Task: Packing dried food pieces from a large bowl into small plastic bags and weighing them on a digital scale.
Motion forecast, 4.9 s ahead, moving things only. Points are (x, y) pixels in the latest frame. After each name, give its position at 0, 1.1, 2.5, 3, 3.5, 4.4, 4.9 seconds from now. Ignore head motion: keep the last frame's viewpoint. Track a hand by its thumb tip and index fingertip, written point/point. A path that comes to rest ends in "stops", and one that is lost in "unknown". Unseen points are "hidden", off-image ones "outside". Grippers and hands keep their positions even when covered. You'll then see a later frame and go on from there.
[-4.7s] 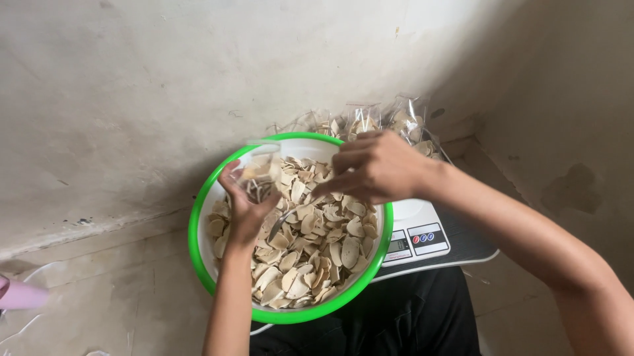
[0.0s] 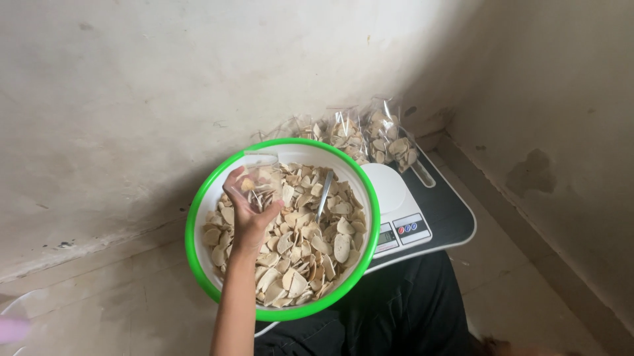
metal spoon: (324, 196) hidden (268, 169) (282, 127) (312, 182) (316, 203) (275, 138)

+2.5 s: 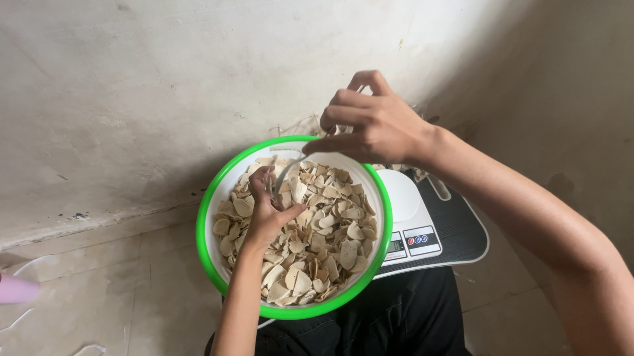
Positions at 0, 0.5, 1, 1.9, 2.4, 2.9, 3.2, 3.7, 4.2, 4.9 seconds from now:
metal spoon: (292, 165) (310, 122) (330, 180) (334, 202) (301, 133) (327, 211) (325, 218) stops
small clear plastic bag of dried chips: (284, 184) (284, 183) (272, 176) (279, 177) (283, 181) (267, 176) (277, 176) (297, 177) (304, 192) (373, 256)
left hand: (309, 205)/(276, 167) (300, 205)/(268, 166) (301, 197)/(266, 163) (305, 201)/(271, 163) (306, 205)/(277, 166) (290, 191)/(260, 168) (295, 187)/(265, 170) (304, 193)/(288, 172) (309, 204)/(298, 188) (373, 261)/(360, 263)
right hand: (309, 143)/(314, 137) (330, 116)/(326, 108) (344, 169)/(343, 171) (351, 196)/(342, 196) (322, 123)/(315, 121) (341, 203)/(336, 201) (297, 210)/(301, 176) (297, 196)/(298, 172) (315, 194)/(322, 200) (379, 257)/(378, 232)

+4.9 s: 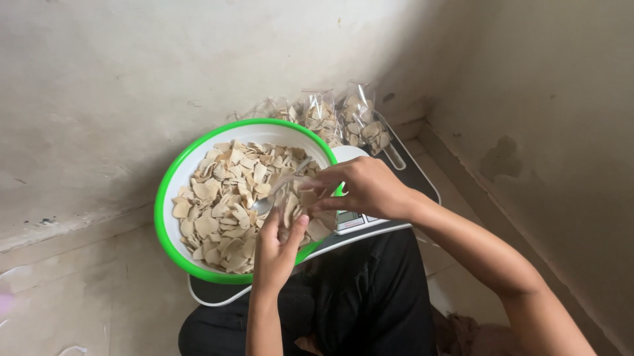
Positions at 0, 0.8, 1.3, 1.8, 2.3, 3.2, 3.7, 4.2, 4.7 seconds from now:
small clear plastic bag of dried chips: (302, 208) (363, 150) (348, 163) (349, 165) (349, 165) (353, 156) (291, 172) (194, 226) (213, 222)
left hand: (309, 216)/(302, 222) (273, 296)/(265, 272) (261, 321)/(255, 302) (242, 332)/(233, 315) (241, 333)/(232, 317) (251, 331)/(241, 313) (280, 234)/(246, 180) (223, 241)/(215, 225) (232, 241)/(219, 220)
right hand: (313, 211)/(314, 190) (375, 138)/(376, 136) (361, 152)/(363, 150) (409, 151)/(404, 150) (405, 155)/(400, 153) (372, 141)/(378, 126) (305, 127)/(292, 110) (259, 179)/(245, 174) (255, 166)/(253, 161)

